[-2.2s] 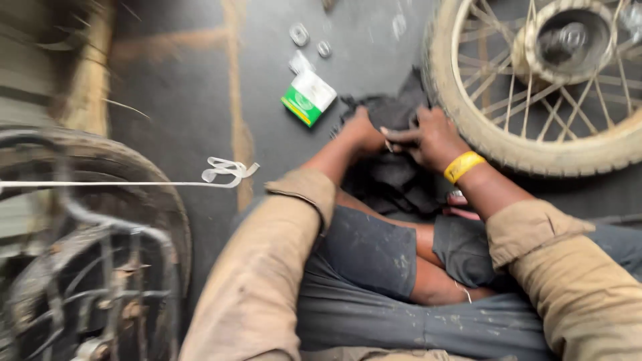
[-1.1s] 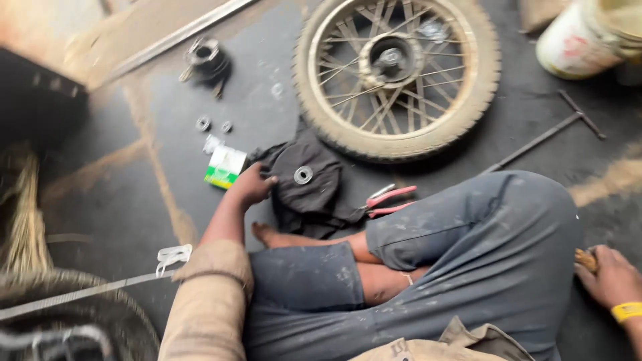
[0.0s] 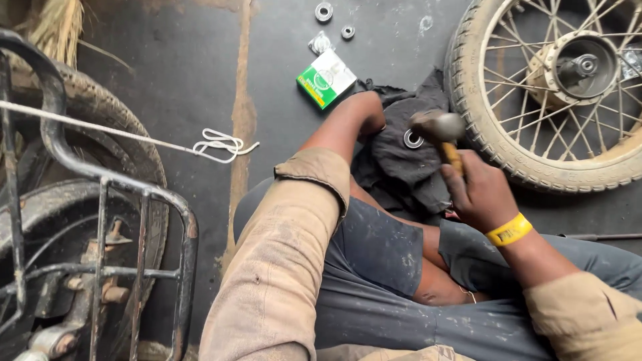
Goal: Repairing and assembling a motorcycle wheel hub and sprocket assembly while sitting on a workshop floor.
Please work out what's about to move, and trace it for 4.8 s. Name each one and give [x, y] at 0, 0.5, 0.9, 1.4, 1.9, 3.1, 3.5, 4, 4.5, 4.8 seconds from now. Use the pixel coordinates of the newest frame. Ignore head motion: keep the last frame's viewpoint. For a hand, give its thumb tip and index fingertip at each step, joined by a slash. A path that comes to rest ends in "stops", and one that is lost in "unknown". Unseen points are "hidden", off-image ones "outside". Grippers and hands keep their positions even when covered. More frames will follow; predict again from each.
wooden-handled hammer: [447, 145] [452, 151] [439, 143] [462, 135] [477, 134] hidden hidden hidden hidden hidden
spoked motorcycle wheel: [580, 68] [580, 68] [580, 68] [580, 68] [580, 68] [596, 72] [573, 48] [540, 52] [483, 74] [476, 79]
black cloth: [406, 160] [402, 153] [400, 157] [405, 157] [405, 149] [368, 9] [322, 50] [331, 8] [375, 25] [415, 84]
sprocket hub with bearing: [413, 138] [408, 133] [408, 135] [411, 136] [411, 127] hidden [303, 34] [316, 11] [371, 11] [414, 82]
left hand: [373, 124]/[368, 133] [369, 129]/[363, 139] [371, 127]/[363, 136] [377, 123]/[368, 133] [379, 124]/[368, 132] [299, 35]/outside [283, 42]/[288, 19] [295, 32]/[291, 6] [335, 35]/[336, 29] [376, 78]/[376, 74]
right hand: [442, 165]/[450, 160] [444, 173]/[449, 165] [441, 161]/[450, 158] [459, 156]/[466, 156] [481, 159]/[485, 157] [471, 150]/[523, 105] [472, 89]/[513, 67] outside [504, 168]/[503, 166] [554, 163]/[548, 132]

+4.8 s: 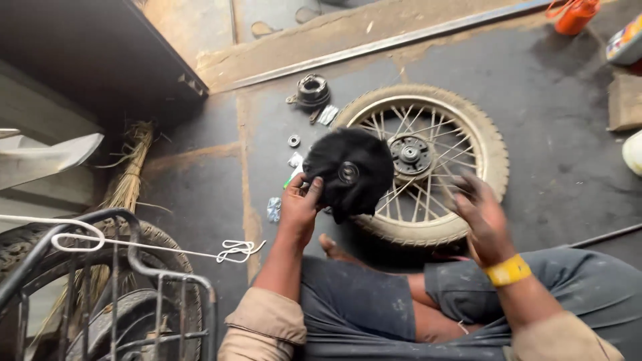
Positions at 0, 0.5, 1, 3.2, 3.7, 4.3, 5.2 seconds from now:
wooden-handled hammer: hidden hidden hidden [526, 140] [481, 80] [449, 98] [440, 115]
black cloth: [348, 173] [389, 201] [412, 146] [414, 141] [414, 143] [412, 143] [400, 142]
sprocket hub with bearing: [347, 172] [388, 198] [411, 126] [407, 129] [406, 131] [405, 133] [393, 132]
left hand: [319, 179]/[320, 176] [359, 190]/[354, 189] [390, 118]/[384, 123] [396, 152]/[380, 155] [396, 152]/[381, 157] [395, 153]/[381, 154] [384, 149]/[369, 150]
right hand: [463, 198]/[456, 175] [434, 194]/[422, 189] [442, 128]/[441, 122] [533, 188]/[530, 182] [461, 127]/[471, 126] [445, 136]/[456, 137] [442, 148]/[452, 154]

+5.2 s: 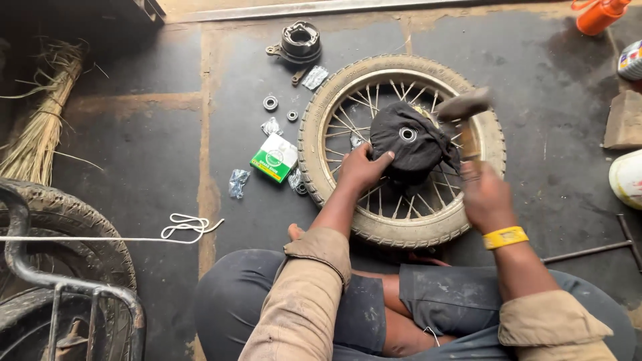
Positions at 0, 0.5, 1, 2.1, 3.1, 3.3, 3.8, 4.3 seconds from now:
wooden-handled hammer: [467, 125] [516, 116] [542, 120] [515, 118] [560, 123] [565, 124] [565, 121] outside
black cloth: [410, 144] [418, 158] [427, 156] [422, 162] [382, 222] [390, 209] stops
sprocket hub with bearing: [407, 134] [427, 129] [427, 129] [427, 129] [427, 129] [427, 129] [409, 131] [396, 130]
left hand: [394, 152]/[374, 149] [405, 130]/[400, 120] [427, 143]/[429, 121] [424, 137]/[407, 126] [371, 281]/[361, 253] [432, 150]/[413, 124] [415, 151]/[412, 136] [414, 165]/[401, 127]
right hand: [462, 165]/[470, 173] [502, 151]/[487, 164] [513, 148]/[493, 162] [492, 149]/[478, 163] [508, 140]/[495, 153] [511, 138]/[498, 150] [509, 138]/[499, 151] [594, 180]/[579, 188]

